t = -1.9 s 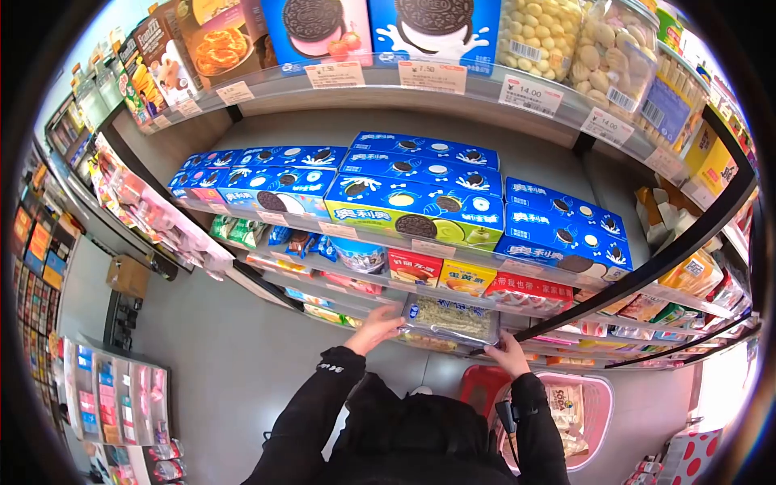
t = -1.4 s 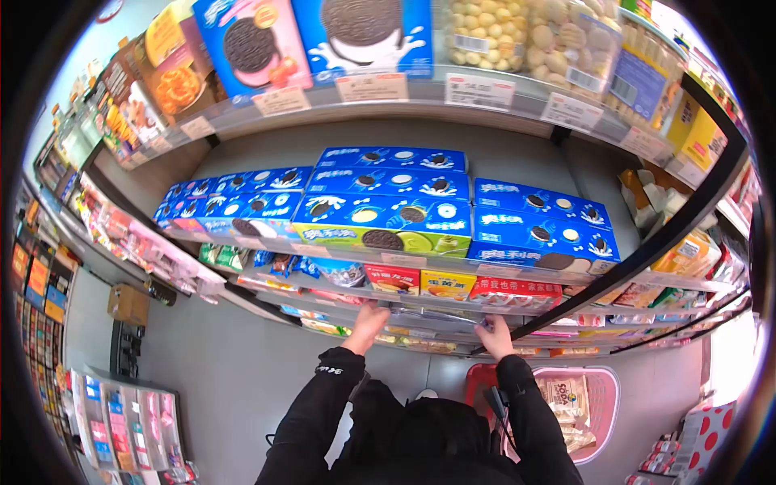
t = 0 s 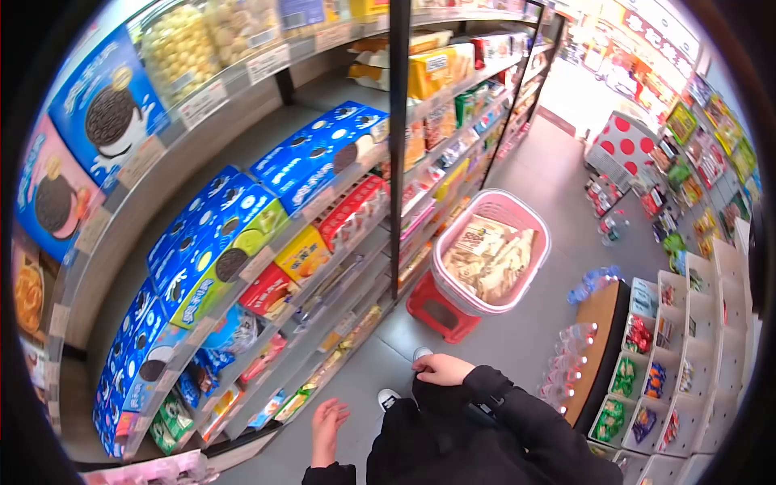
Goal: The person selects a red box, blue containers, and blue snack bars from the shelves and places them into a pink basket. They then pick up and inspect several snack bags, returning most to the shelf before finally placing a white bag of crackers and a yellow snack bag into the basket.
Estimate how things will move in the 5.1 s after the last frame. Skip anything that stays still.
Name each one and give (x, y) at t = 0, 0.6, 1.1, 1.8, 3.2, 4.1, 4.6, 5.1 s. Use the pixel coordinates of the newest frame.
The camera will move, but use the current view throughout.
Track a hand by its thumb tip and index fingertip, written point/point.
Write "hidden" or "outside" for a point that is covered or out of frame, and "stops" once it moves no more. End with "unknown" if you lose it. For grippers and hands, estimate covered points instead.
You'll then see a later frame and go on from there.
white Soda Emperor cracker bag: (480, 251) (480, 251) (496, 247) (485, 250) (375, 436) (316, 442) (290, 423) (259, 431)
left hand: (336, 409)/(336, 400) (399, 348)/(398, 341) (494, 270)/(477, 261) (503, 279)/(493, 266) (383, 467)/(370, 445) (321, 470)/(329, 457) (286, 446)/(299, 436) (245, 451)/(254, 441)
right hand: (421, 377)/(416, 368) (500, 300)/(495, 294) (532, 242)/(536, 236) (529, 246)/(524, 247) (378, 409)/(357, 376) (331, 434)/(335, 430) (301, 406)/(309, 407) (280, 421)/(284, 423)

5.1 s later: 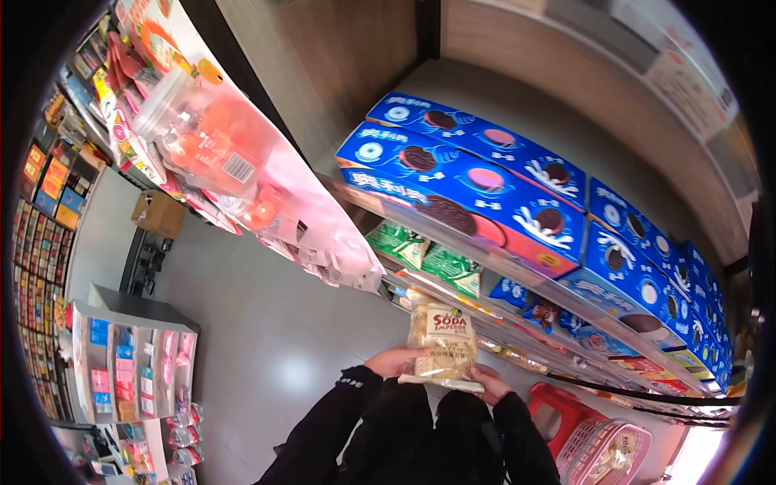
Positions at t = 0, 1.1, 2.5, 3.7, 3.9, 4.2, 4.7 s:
white Soda Emperor cracker bag: (444, 342) (417, 301) hidden hidden hidden hidden hidden
white Soda Emperor cracker bag: (616, 455) (616, 455) (616, 455) (620, 454) (626, 466) (629, 469) (580, 439)
left hand: (428, 350)/(438, 348) (386, 290)/(387, 285) (516, 399)/(519, 394) (581, 439)/(580, 435) (586, 442)/(585, 439) (606, 452)/(601, 447) (564, 448)/(561, 436)
right hand: (473, 368)/(466, 367) (443, 309)/(449, 303) (583, 451)/(583, 441) (608, 462)/(608, 462) (613, 477)/(614, 475) outside/(614, 482) (579, 460)/(575, 447)

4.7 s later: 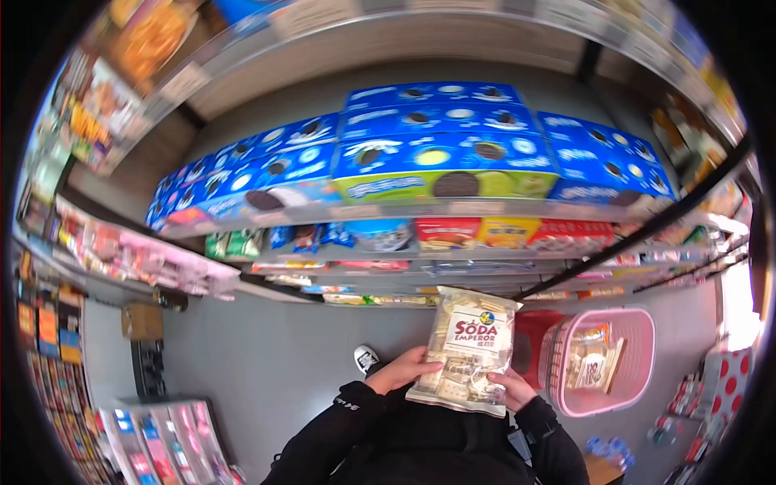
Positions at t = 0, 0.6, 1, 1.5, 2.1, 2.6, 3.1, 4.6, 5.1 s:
white Soda Emperor cracker bag: (467, 349) (347, 334) (333, 299) (341, 294) (348, 291) (353, 297) hidden hidden hidden
left hand: (442, 365)/(447, 353) (326, 345)/(335, 341) (308, 295)/(322, 293) (315, 311)/(323, 312) (307, 293)/(309, 284) (318, 342)/(326, 336) (348, 337)/(355, 327) (457, 351)/(458, 354) (484, 345)/(484, 347)
right hand: (491, 375)/(486, 362) (383, 341)/(385, 344) (372, 311)/(370, 311) (376, 293)/(378, 291) (382, 279)/(392, 277) (373, 317)/(373, 310) (474, 341)/(470, 334) (497, 394)/(493, 386) (527, 393)/(525, 384)

